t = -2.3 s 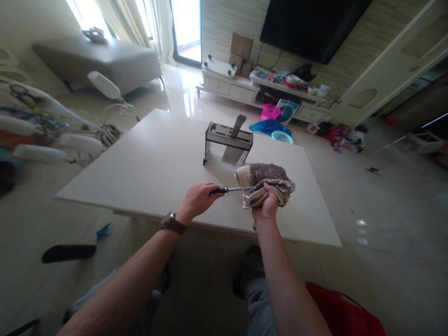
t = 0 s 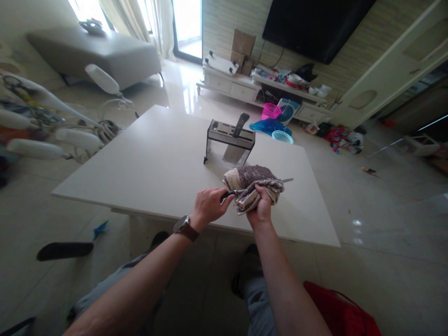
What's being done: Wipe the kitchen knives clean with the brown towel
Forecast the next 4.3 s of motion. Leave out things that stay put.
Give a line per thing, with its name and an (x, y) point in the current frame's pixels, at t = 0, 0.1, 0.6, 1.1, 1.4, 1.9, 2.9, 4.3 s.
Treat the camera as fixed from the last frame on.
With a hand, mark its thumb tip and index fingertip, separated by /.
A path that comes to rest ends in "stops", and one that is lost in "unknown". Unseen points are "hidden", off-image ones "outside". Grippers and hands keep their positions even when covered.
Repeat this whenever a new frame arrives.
black-handled honing steel: (235, 192) (235, 192) (233, 192) (233, 191) (235, 192) (239, 190) (242, 184) (240, 193)
right hand: (256, 184)/(256, 186) (255, 184)/(255, 186) (244, 187)/(249, 187) (244, 187)/(248, 187) (245, 187)/(249, 187) (256, 185)/(259, 185) (249, 186)/(250, 187) (257, 184)/(262, 185)

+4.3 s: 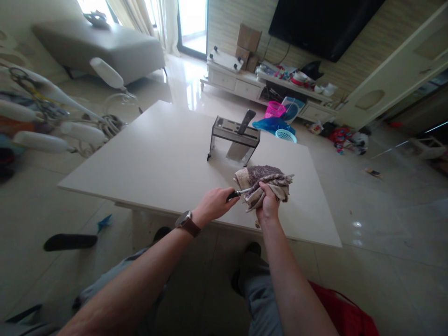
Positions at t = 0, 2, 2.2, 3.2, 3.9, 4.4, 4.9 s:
black-handled honing steel: (244, 191) (239, 190) (238, 193) (248, 194) (245, 172) (235, 194) (246, 193)
brown towel: (263, 184) (259, 183) (259, 184) (287, 187) (266, 182) (258, 183) (275, 183)
left hand: (238, 198)/(233, 199) (235, 196)/(234, 196) (234, 197)/(236, 195) (234, 199)/(230, 197) (231, 187)/(227, 187) (233, 199)/(234, 197) (239, 200)/(233, 200)
right hand: (261, 182)/(266, 183) (254, 183)/(256, 183) (255, 183)/(255, 181) (297, 182)/(288, 173) (275, 181)/(270, 179) (256, 182)/(256, 181) (280, 180)/(273, 178)

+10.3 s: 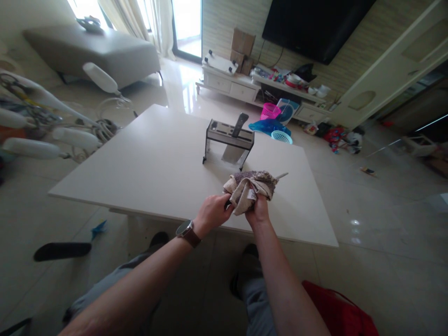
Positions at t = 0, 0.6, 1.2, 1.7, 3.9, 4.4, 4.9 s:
black-handled honing steel: (228, 203) (229, 202) (229, 203) (230, 203) (230, 204) (227, 204) (239, 196)
brown towel: (250, 189) (251, 188) (251, 189) (251, 189) (252, 191) (249, 189) (262, 187)
right hand: (253, 184)/(250, 182) (252, 185)/(249, 183) (252, 185)/(249, 184) (252, 185)/(250, 184) (252, 187)/(250, 186) (250, 186)/(248, 183) (265, 182)/(260, 179)

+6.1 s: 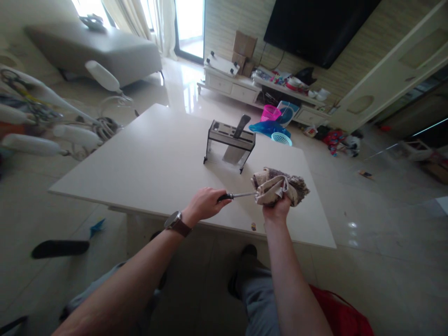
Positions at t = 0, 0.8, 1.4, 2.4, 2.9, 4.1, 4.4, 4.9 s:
black-handled honing steel: (243, 195) (242, 191) (240, 191) (231, 190) (241, 191) (238, 190) (242, 191) (239, 177)
brown towel: (279, 187) (276, 186) (276, 186) (255, 187) (283, 190) (279, 189) (278, 188) (267, 187)
left hand: (230, 200)/(224, 203) (228, 196)/(224, 196) (224, 192)/(222, 193) (227, 193)/(225, 192) (224, 193)/(222, 193) (228, 194)/(225, 194) (225, 193)/(223, 194) (226, 189)/(221, 190)
right hand: (284, 184)/(277, 179) (283, 182)/(274, 176) (283, 183)/(275, 175) (258, 185)/(253, 180) (289, 186)/(282, 179) unknown

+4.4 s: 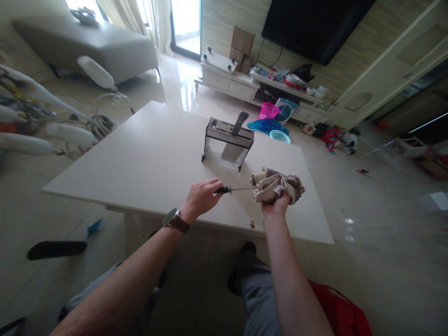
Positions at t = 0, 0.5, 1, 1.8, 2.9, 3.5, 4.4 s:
black-handled honing steel: (241, 189) (238, 175) (222, 192) (234, 188) (240, 183) (232, 189) (243, 192)
brown towel: (277, 186) (266, 184) (245, 185) (257, 185) hidden (255, 184) (276, 185)
right hand: (281, 182)/(274, 176) (269, 180)/(266, 178) (241, 185)/(246, 180) (258, 182)/(258, 180) unknown

